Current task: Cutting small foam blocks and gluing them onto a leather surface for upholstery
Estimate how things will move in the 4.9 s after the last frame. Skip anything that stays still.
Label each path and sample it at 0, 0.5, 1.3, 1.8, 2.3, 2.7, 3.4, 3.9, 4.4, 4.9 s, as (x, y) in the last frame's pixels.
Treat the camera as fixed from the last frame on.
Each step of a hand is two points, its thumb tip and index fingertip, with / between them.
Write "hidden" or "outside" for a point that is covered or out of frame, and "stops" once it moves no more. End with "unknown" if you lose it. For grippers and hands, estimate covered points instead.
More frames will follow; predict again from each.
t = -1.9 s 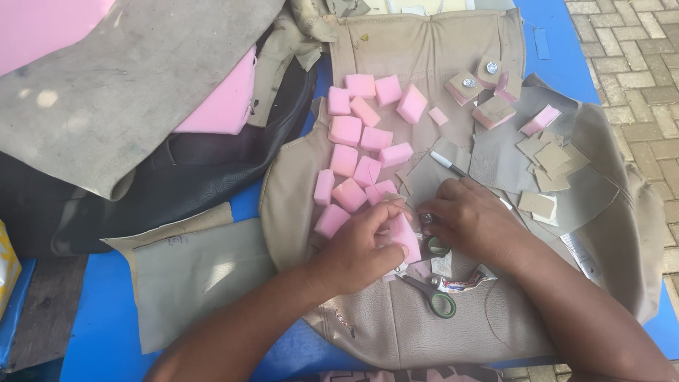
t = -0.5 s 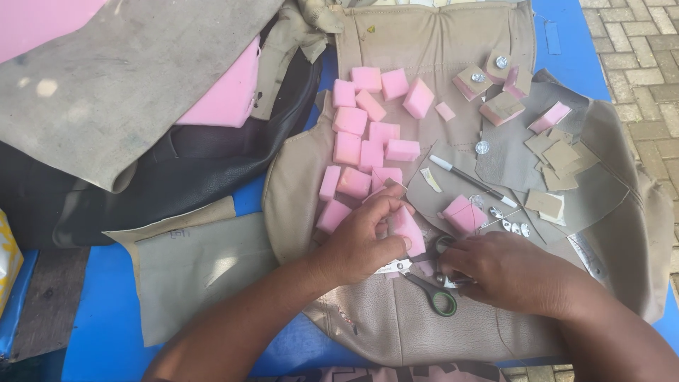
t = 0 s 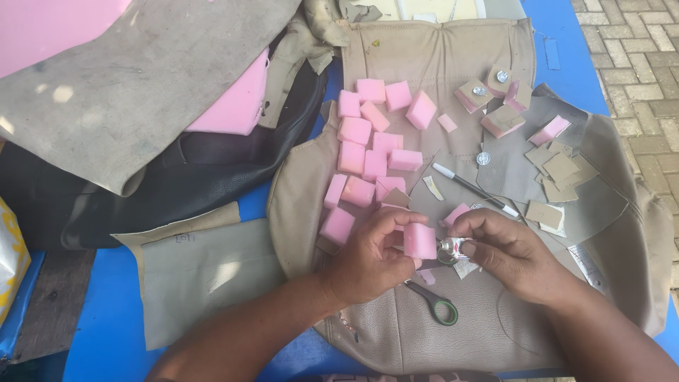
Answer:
pink foam block: (420, 241) (424, 253) (426, 261) (428, 259) (426, 252) (427, 250) (428, 252) (429, 250) (430, 251) (405, 216)
glue tube: (456, 248) (450, 253) (453, 264) (452, 268) (472, 261) (449, 273) (456, 256) (461, 254) (458, 250) (497, 242)
left hand: (413, 263)/(425, 220) (411, 269)/(433, 233) (412, 266)/(433, 237) (413, 266)/(436, 237) (411, 267)/(424, 229) (411, 264)/(427, 236) (416, 263)/(429, 238) (413, 261)/(426, 232) (413, 263)/(427, 233) (403, 231)/(401, 197)
right hand: (465, 248)/(452, 241) (452, 259)/(442, 246) (455, 267)/(451, 257) (458, 278)/(457, 265) (479, 271)/(480, 257) (451, 280)/(448, 266) (451, 264)/(451, 251) (462, 260)/(461, 251) (458, 256)/(456, 244) (496, 242)/(484, 238)

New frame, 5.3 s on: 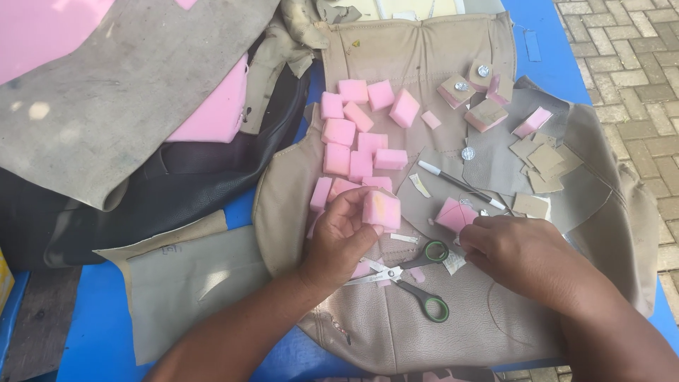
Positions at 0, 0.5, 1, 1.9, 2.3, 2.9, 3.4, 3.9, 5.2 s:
pink foam block: (382, 210) (387, 214) (389, 217) (402, 226) (409, 230) (412, 231) (413, 235) (412, 229) (409, 225)
glue tube: (465, 243) (487, 247) stops
tan leather square: hidden hidden (542, 157) (498, 174) (439, 236) (423, 240) (421, 243) (414, 241) hidden
tan leather square: hidden hidden (507, 156) (468, 182) (473, 169) stops
left hand: (380, 229)/(375, 193) (384, 231)/(380, 195) (386, 234)/(382, 197) (401, 248)/(400, 211) (404, 245)/(403, 216) (401, 248)/(408, 220) (402, 260)/(402, 234) (407, 246)/(405, 222) (404, 236)/(402, 215)
right hand: (474, 253)/(480, 256) (569, 165)/(559, 164) (531, 164)/(535, 147) (505, 173)/(500, 172) (454, 233)/(451, 225) (428, 233)/(429, 224) (428, 235)/(445, 223) (425, 240)/(430, 214) (454, 211)/(446, 183)

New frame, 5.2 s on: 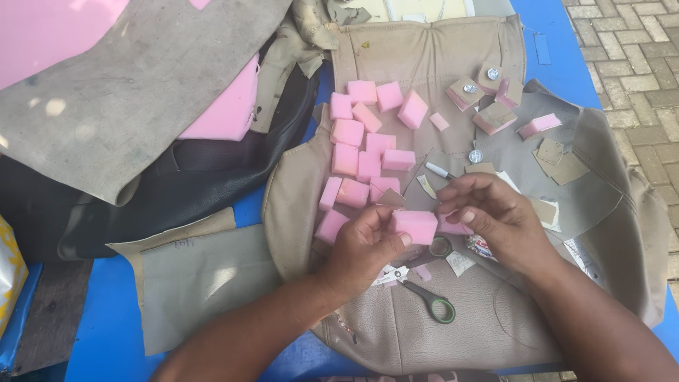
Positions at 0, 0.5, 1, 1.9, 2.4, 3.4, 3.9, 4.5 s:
pink foam block: (415, 226) (391, 224) (387, 225) (419, 241) (424, 246) (423, 248) (417, 236) (416, 234)
glue tube: (481, 247) (481, 247) (475, 245) (440, 241) (447, 249) (454, 241) (466, 247) (447, 249)
left hand: (410, 237)/(408, 215) (390, 224)/(394, 201) (385, 227)/(392, 202) (412, 252)/(418, 212) (423, 263)/(426, 220) (423, 264)/(427, 224) (415, 255)/(417, 211) (419, 253)/(416, 208)
right hand: (460, 212)/(453, 185) (477, 176)/(473, 172) (486, 266)/(489, 248) (439, 239)/(432, 234) (446, 251)/(451, 255) (444, 242)/(451, 245) (453, 246)/(463, 250) (435, 246)/(436, 252)

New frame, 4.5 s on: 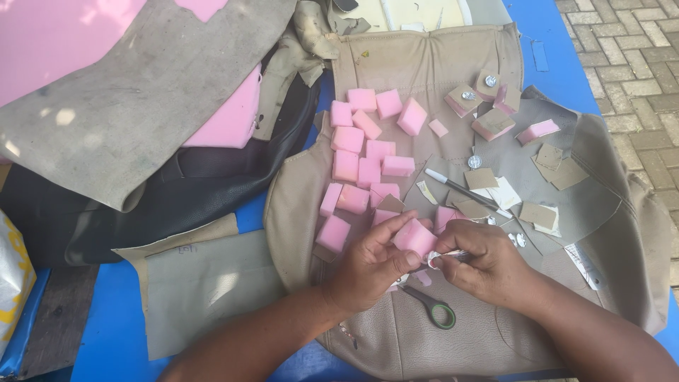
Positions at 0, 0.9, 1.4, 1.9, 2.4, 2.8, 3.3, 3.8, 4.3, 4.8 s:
pink foam block: (415, 240) (411, 241) (405, 240) (405, 229) (419, 231) (410, 233) (405, 229) (419, 239) (418, 242) (416, 233)
glue tube: (443, 255) (439, 248) (465, 250) (479, 236) stops
tan leather square: (538, 215) (538, 215) (538, 215) (538, 215) (538, 215) (546, 218) (511, 187) (440, 251) (432, 250) (419, 244)
left hand: (418, 259)/(415, 214) (403, 248)/(405, 215) (400, 248)/(406, 213) (395, 227)/(398, 206) (414, 249)/(415, 219) (405, 246)/(408, 221) (402, 246)/(402, 213) (420, 262)/(425, 224) (425, 263)/(433, 230) (413, 245)/(414, 214)
right hand: (434, 252)/(434, 258) (438, 242)/(438, 248) (466, 255)/(465, 251) (437, 267)/(443, 215) (428, 262)/(437, 219) (548, 211)/(540, 201) (528, 198)/(528, 192) (454, 248)/(449, 239) (438, 245)/(444, 238) (420, 264)/(424, 217)

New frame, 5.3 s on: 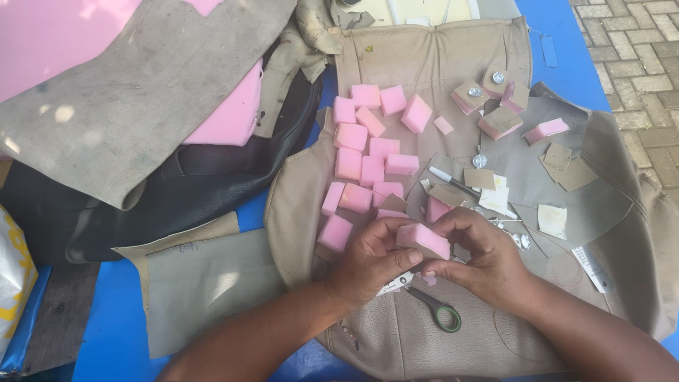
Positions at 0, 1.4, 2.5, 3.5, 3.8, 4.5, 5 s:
pink foam block: (423, 241) (406, 251) (378, 215) (377, 219) (374, 220) (371, 215) (372, 207)
green-handled scissors: (413, 284) (460, 197) (438, 219) (422, 230) (427, 229) (437, 221) (444, 204)
tan leather square: (418, 250) (390, 255) (363, 218) (360, 222) (359, 221) (355, 216) (359, 212)
left hand: (417, 255)/(416, 224) (415, 270)/(406, 240) (389, 234)/(383, 199) (385, 237)/(382, 203) (381, 236)/(383, 205) (380, 232)/(382, 202) (375, 222)/(376, 193)
right hand: (422, 270)/(434, 231) (498, 210)/(512, 203) (449, 282)/(457, 243) (446, 285)/(464, 245) (442, 282)/(465, 247) (447, 278)/(463, 245) (446, 256)/(463, 233)

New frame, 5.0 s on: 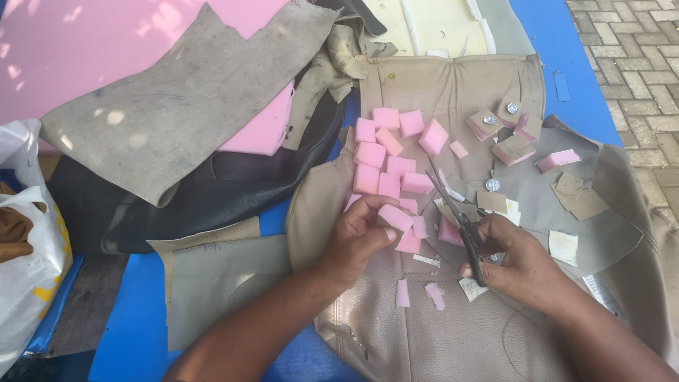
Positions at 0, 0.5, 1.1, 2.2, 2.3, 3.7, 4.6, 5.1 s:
pink foam block: (394, 219) (389, 217) (389, 218) (489, 132) (495, 136) (462, 142) stops
green-handled scissors: (460, 223) (441, 242) (441, 238) (505, 253) (519, 245) (397, 265) stops
tan leather square: (382, 222) (384, 220) (392, 224) hidden hidden (466, 139) stops
pink foam block: (417, 183) (417, 183) (417, 183) (417, 183) (417, 183) (417, 183) (417, 183) (430, 165)
left hand: (395, 233)/(397, 207) (394, 223)/(384, 197) (384, 226)/(388, 200) (489, 137)/(491, 143) (486, 132)/(483, 125) (376, 172)/(464, 168) (439, 218)/(477, 189) (406, 172)/(403, 135)
right hand: (461, 273)/(478, 252) (448, 290)/(463, 258) (449, 288)/(465, 260) (469, 312)/(490, 277) (480, 301)/(497, 266) (417, 271)/(426, 186) (466, 171)/(447, 120) (445, 173)/(437, 151)

